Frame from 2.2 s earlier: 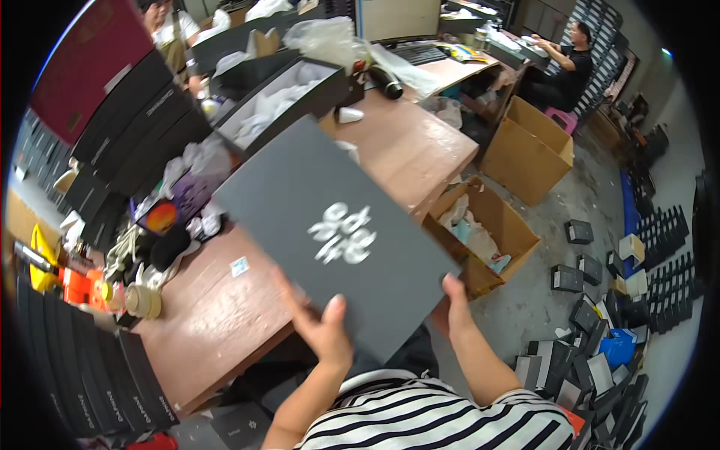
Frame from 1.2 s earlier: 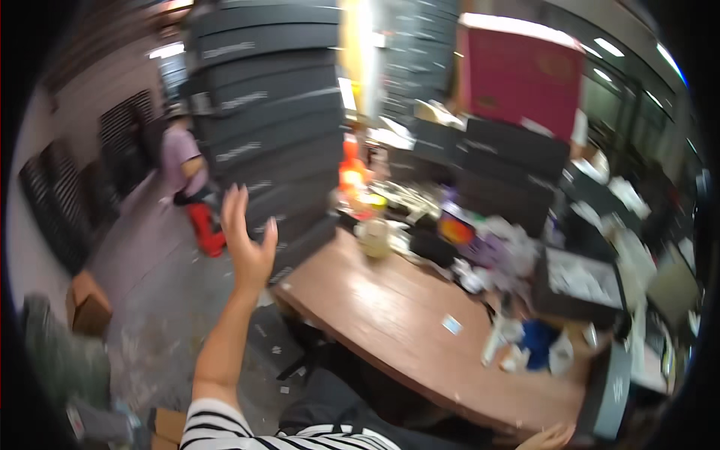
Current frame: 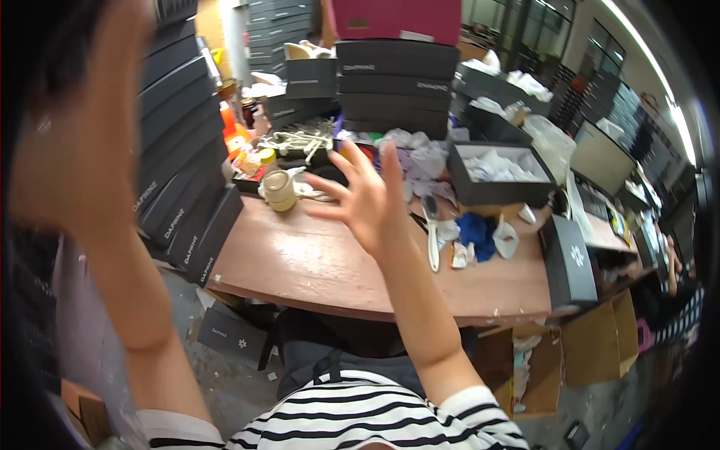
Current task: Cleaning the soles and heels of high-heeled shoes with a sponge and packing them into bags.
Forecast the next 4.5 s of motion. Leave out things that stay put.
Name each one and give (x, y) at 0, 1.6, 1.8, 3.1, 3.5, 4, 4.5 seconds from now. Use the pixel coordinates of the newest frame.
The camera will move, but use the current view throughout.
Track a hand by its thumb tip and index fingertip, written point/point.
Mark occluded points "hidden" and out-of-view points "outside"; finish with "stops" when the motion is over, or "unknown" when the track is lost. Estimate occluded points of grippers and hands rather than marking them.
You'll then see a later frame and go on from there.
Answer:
black shoebox lid with white logo: (576, 259) (576, 259) (576, 259) (576, 259) (567, 250) (574, 236) (616, 186)
black shoebox lid with white logo: hidden (244, 272) (245, 266) (249, 312) stops
left hand: (164, 55)/(88, 77) (229, 290)/(232, 275) (240, 283)/(221, 273) (285, 306)/(283, 278) (274, 308)/(268, 281) (323, 308)/(323, 280) (206, 337)/(193, 333)
right hand: (394, 150)/(349, 146) (359, 299)/(353, 273) (354, 303)/(350, 276) (526, 273)/(529, 271) (578, 281)/(573, 292) (599, 259)/(597, 261) (600, 231)/(603, 221)

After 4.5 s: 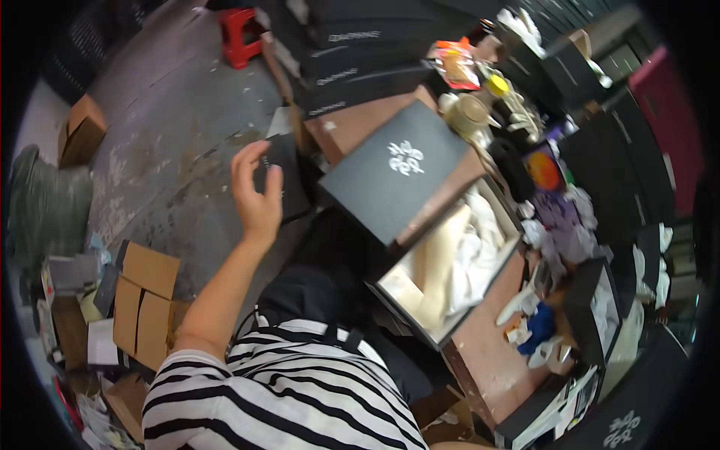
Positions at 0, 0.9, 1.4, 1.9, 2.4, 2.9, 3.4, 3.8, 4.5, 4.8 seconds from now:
black shoebox lid with white logo: (622, 427) (409, 157) (409, 157) (409, 157) (409, 157) (409, 157) (409, 157) (409, 157) (398, 147) (395, 151)
black DAPHNE shoebox lid: (287, 178) (277, 186) (266, 183) (272, 174) (268, 168) (274, 169) (299, 177) (257, 210) (549, 286) (560, 349)
left hand: (274, 175)/(264, 157) (260, 199)/(257, 207) (251, 194)/(250, 199) (245, 186)/(253, 186) (246, 180)/(252, 184) (259, 180)/(250, 184) (259, 191)/(258, 194) (261, 188)/(257, 186) (355, 163)/(372, 178) (372, 159)/(377, 161)
right hand: (585, 434)/(590, 431) (303, 246)/(307, 225) (292, 201)/(305, 197) (304, 174)/(300, 189) (302, 163)/(310, 180) (309, 162)/(315, 178) (320, 161)/(321, 174) (284, 201)/(294, 214) (523, 390)/(529, 348) (538, 417)/(550, 384)

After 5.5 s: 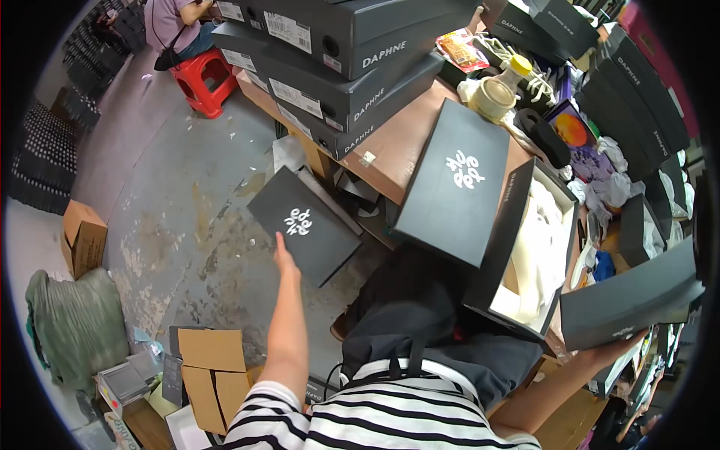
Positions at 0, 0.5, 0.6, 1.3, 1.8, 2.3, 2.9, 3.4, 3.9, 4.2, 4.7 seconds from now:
black shoebox lid with white logo: (300, 224) (313, 217) (313, 216) (315, 216) (317, 214) (313, 211) (269, 278) (301, 219) (286, 222) (271, 219) (555, 286)
black DAPHNE shoebox lid: (630, 301) (627, 268) (624, 261) (580, 248) (600, 255) (528, 255) (315, 239) (326, 189) (308, 185) (313, 203) (313, 203)
left hand: (277, 233)/(289, 234) (295, 224)/(289, 230) (300, 220)/(283, 227) (306, 180)/(282, 169) (303, 218)/(291, 233) (289, 227)/(294, 225) (261, 293)/(269, 276) (281, 235)/(296, 232) (267, 237)/(280, 232) (243, 258)/(258, 245) (395, 256)/(408, 210)
right hand: (643, 331)/(638, 305) (649, 305)/(639, 283) (648, 297)/(637, 275) (616, 283)/(595, 264) (620, 283)/(603, 262) (579, 309)/(565, 278) (334, 229)/(341, 222) (344, 209)/(346, 199) (317, 210)/(321, 205) (290, 225)/(304, 201) (520, 356)/(564, 308)

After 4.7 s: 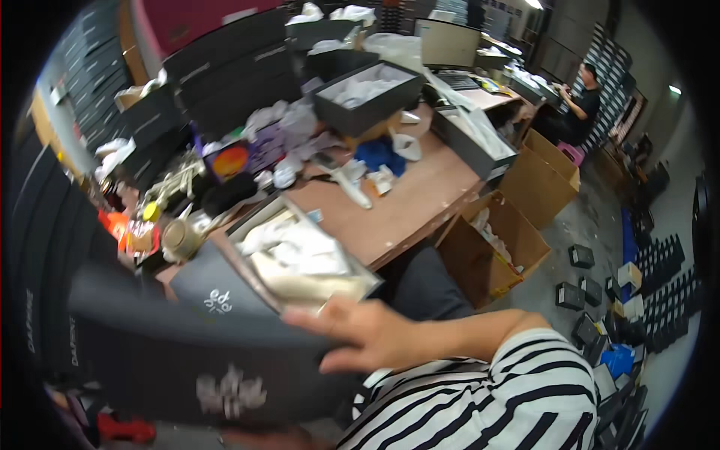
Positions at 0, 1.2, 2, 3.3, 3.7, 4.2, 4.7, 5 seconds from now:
black shoebox lid with white logo: (225, 371) (474, 128) (463, 127) stops
black shoebox base with white interior: (298, 256) (298, 256) (305, 256) (292, 238) (290, 238) (270, 247) (260, 220) (260, 220)
cream high-heeled shoe: (298, 281) (298, 281) (298, 281) (285, 258) (289, 256) (286, 231) (254, 241) (248, 250)
left hand: (227, 422)/(215, 387) (246, 334)/(227, 325) (293, 323)/(270, 302) (343, 298)/(315, 286) (345, 303)/(317, 296) (316, 306)/(281, 301) (274, 247)/(250, 233) (233, 251)/(230, 238)
right hand: (331, 364)/(295, 315) (501, 136)/(508, 148) (408, 153)/(405, 142) (310, 267)/(301, 255) (317, 269)/(306, 248) (302, 235)/(308, 238) (280, 227)/(277, 241) (315, 254)/(298, 236)

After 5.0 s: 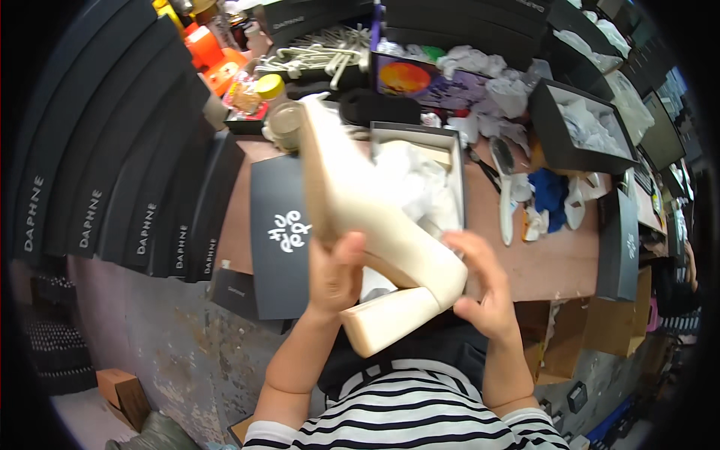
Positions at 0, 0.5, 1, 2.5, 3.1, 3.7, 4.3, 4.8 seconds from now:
cream high-heeled shoe: (377, 231) (528, 237) (478, 222) stops
cream high-heeled shoe: (425, 153) (425, 153) (414, 162) (424, 219) stops
crumpled white wrapping tissue: (416, 186) (417, 214) (403, 223) (321, 209) (229, 183) (237, 212) stops
white foam wrapping sheet: hidden hidden hidden (365, 187) (365, 187) (339, 226) (191, 173) (225, 158)
white shoe toe insert: hidden hidden hidden (421, 196) (409, 191) (453, 130) (474, 163) (474, 163)
left hand: (360, 235)/(364, 193) (401, 248)/(419, 208) (382, 269)/(394, 244) (350, 241)/(353, 213) (254, 212)/(253, 175) (350, 247)/(348, 236) (182, 213)/(180, 191) (463, 321)/(483, 286)
right hand: (446, 304)/(442, 251) (533, 306)/(548, 299) (416, 168)/(412, 161) (441, 293)/(465, 252) (415, 206)/(416, 206) (466, 136)/(472, 129) (486, 202)/(482, 196) (474, 212)/(475, 211)

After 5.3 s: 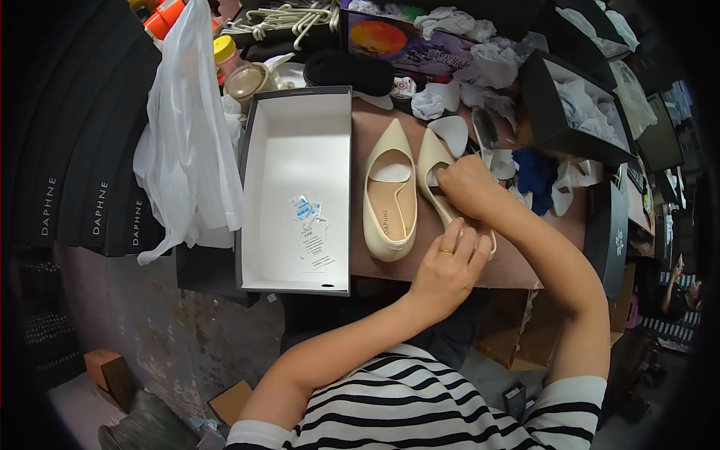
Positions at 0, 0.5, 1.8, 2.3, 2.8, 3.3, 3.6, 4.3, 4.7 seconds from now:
cream high-heeled shoe: (448, 191) (451, 206) stops
cream high-heeled shoe: (390, 193) (390, 193) (390, 193) (390, 193) (388, 195) (391, 250) (402, 327) (408, 347) (402, 345)
white shoe toe insert: (439, 177) (460, 111) stops
left hand: (476, 266)/(484, 234) (410, 274)/(411, 245) (300, 241)/(296, 231) (275, 244)/(273, 243) (195, 361)/(187, 346) (366, 303)/(366, 234) (355, 341)/(422, 317) (356, 347)/(414, 339) (351, 348)/(412, 343)
right hand: (452, 188)/(454, 186) (453, 198)/(460, 187) (471, 156)/(479, 122) (512, 270)/(520, 252) (365, 250)/(412, 196) (384, 396)/(411, 378) (479, 273)/(515, 236) (454, 242)/(491, 216) (449, 242)/(485, 216)

